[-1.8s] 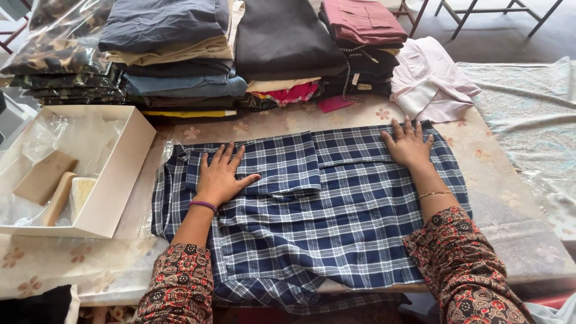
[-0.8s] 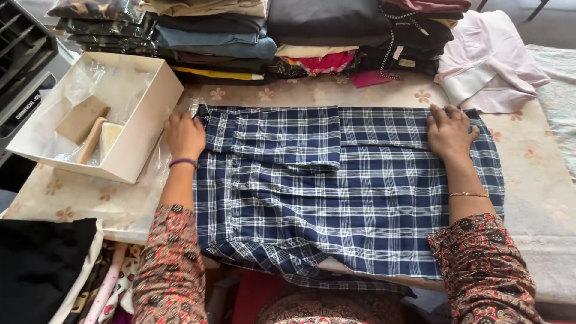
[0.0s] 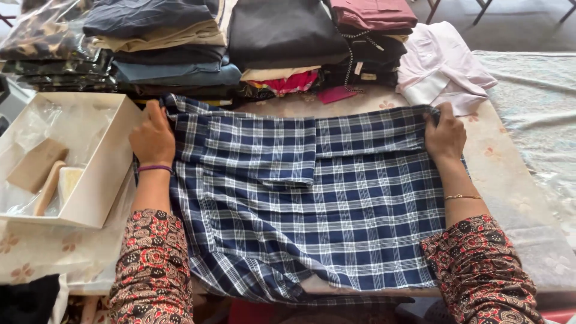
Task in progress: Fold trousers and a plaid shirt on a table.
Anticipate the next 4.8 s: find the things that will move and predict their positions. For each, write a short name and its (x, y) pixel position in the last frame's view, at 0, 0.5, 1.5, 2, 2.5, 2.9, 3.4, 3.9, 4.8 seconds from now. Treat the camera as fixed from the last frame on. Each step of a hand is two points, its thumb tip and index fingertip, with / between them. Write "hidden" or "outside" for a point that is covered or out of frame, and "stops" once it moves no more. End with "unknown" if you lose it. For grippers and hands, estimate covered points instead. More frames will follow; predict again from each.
navy and white plaid shirt: (313, 196) (314, 184) (318, 184) (318, 184) (318, 184) (318, 184) (324, 192) (316, 186) (316, 186)
left hand: (164, 108)/(155, 108) (181, 115)/(176, 112) (243, 144)/(226, 115) (235, 127)/(224, 111) (232, 123)/(225, 113) (182, 180)/(159, 164) (192, 222)/(190, 223) (192, 220)/(182, 201) (291, 218)/(297, 175)
right hand: (424, 113)/(437, 112) (429, 114)/(440, 102) (381, 135)/(387, 113) (365, 189)/(296, 185) outside (435, 229)/(454, 212) (465, 231)/(483, 237) (450, 223)/(467, 204) (411, 177)/(434, 150)

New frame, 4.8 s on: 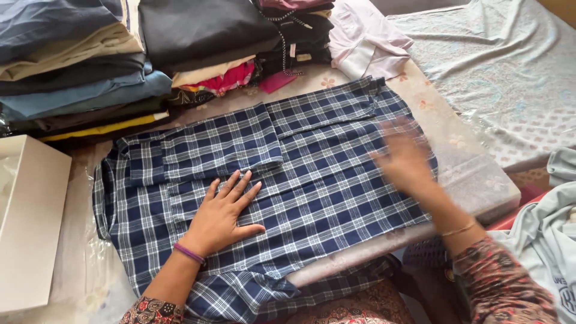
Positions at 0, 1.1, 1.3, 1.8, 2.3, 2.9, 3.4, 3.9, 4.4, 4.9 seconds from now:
navy and white plaid shirt: (275, 187) (282, 182) (281, 186) (275, 174) (285, 147) (280, 148) (271, 149) stops
left hand: (265, 229)/(260, 182) (280, 321)/(296, 297) outside/(282, 323) (134, 271)/(124, 249) (133, 102)/(105, 87) (117, 200)/(114, 203) (128, 199)/(117, 213) (177, 180)/(162, 157) (278, 186)/(277, 154) (241, 163)/(237, 141)
right hand: (369, 156)/(383, 124) (355, 200)/(345, 171) (357, 213)/(346, 177) (391, 204)/(382, 193) (384, 108)/(384, 103) (376, 112)/(384, 114) (382, 113)/(393, 119) (345, 128)/(351, 111) (304, 157)/(297, 134) (352, 117)/(362, 95)

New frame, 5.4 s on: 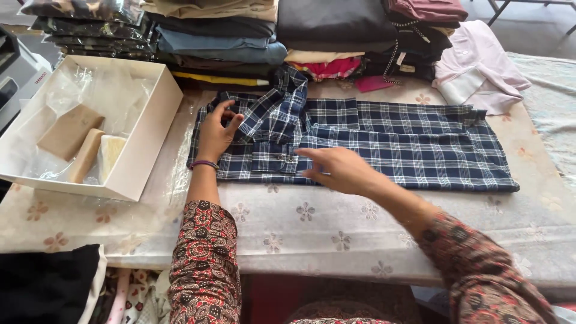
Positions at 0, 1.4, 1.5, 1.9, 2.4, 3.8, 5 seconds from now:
navy and white plaid shirt: (351, 144) (343, 144) (343, 143) (345, 139) (342, 138) (357, 144) (329, 143)
left hand: (245, 117)/(232, 102) (251, 140)/(243, 126) (243, 138)/(242, 130) (238, 160)/(241, 154) (301, 147)/(299, 120) (228, 134)/(226, 125) (301, 142)/(295, 120)
right hand: (303, 178)/(298, 152) (514, 109)/(510, 106) (510, 113)/(506, 113) (524, 122)/(525, 119) (542, 113)/(538, 112) (327, 157)/(325, 133) (456, 142)/(471, 136)

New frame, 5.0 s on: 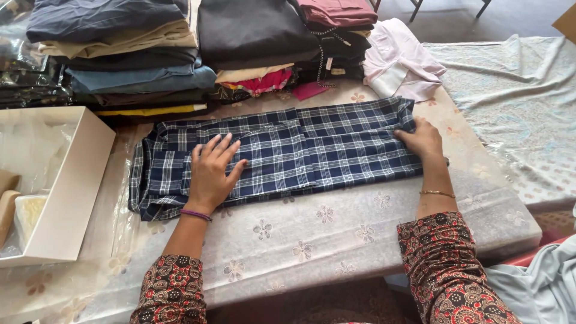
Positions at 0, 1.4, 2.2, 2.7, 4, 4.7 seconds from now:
navy and white plaid shirt: (284, 153) (226, 159) (258, 153) (267, 154) (266, 158) (266, 158)
left hand: (247, 163)/(238, 142) (211, 196)/(202, 163) (199, 166)/(180, 138) (223, 163)/(216, 138) (262, 150)/(248, 132) (264, 150)/(248, 133)
right hand: (395, 132)/(408, 123) (277, 162)/(282, 130) (315, 152)/(312, 112) (296, 155)/(304, 124) (307, 143)/(307, 123) (309, 140)/(307, 124)

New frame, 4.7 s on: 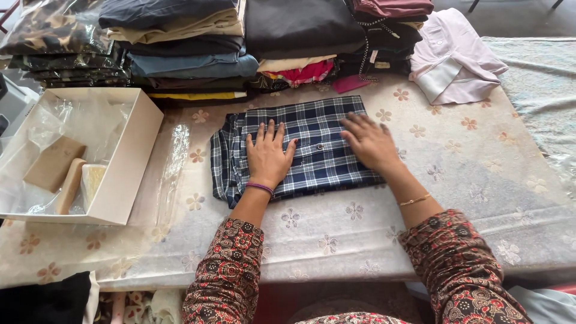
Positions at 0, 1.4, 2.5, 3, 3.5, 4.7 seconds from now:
navy and white plaid shirt: (295, 149) (298, 149) (333, 166) (335, 167) (458, 138) (460, 58)
left hand: (294, 141)/(281, 122) (318, 197)/(321, 152) (289, 168)/(281, 151) (311, 159)/(299, 121) (429, 147)/(423, 92) (410, 124)/(415, 102)
right hand: (340, 134)/(341, 117) (365, 125)/(356, 115) (367, 142)/(392, 119) (364, 139)/(372, 114) (500, 117)/(498, 85) (474, 92)/(485, 73)

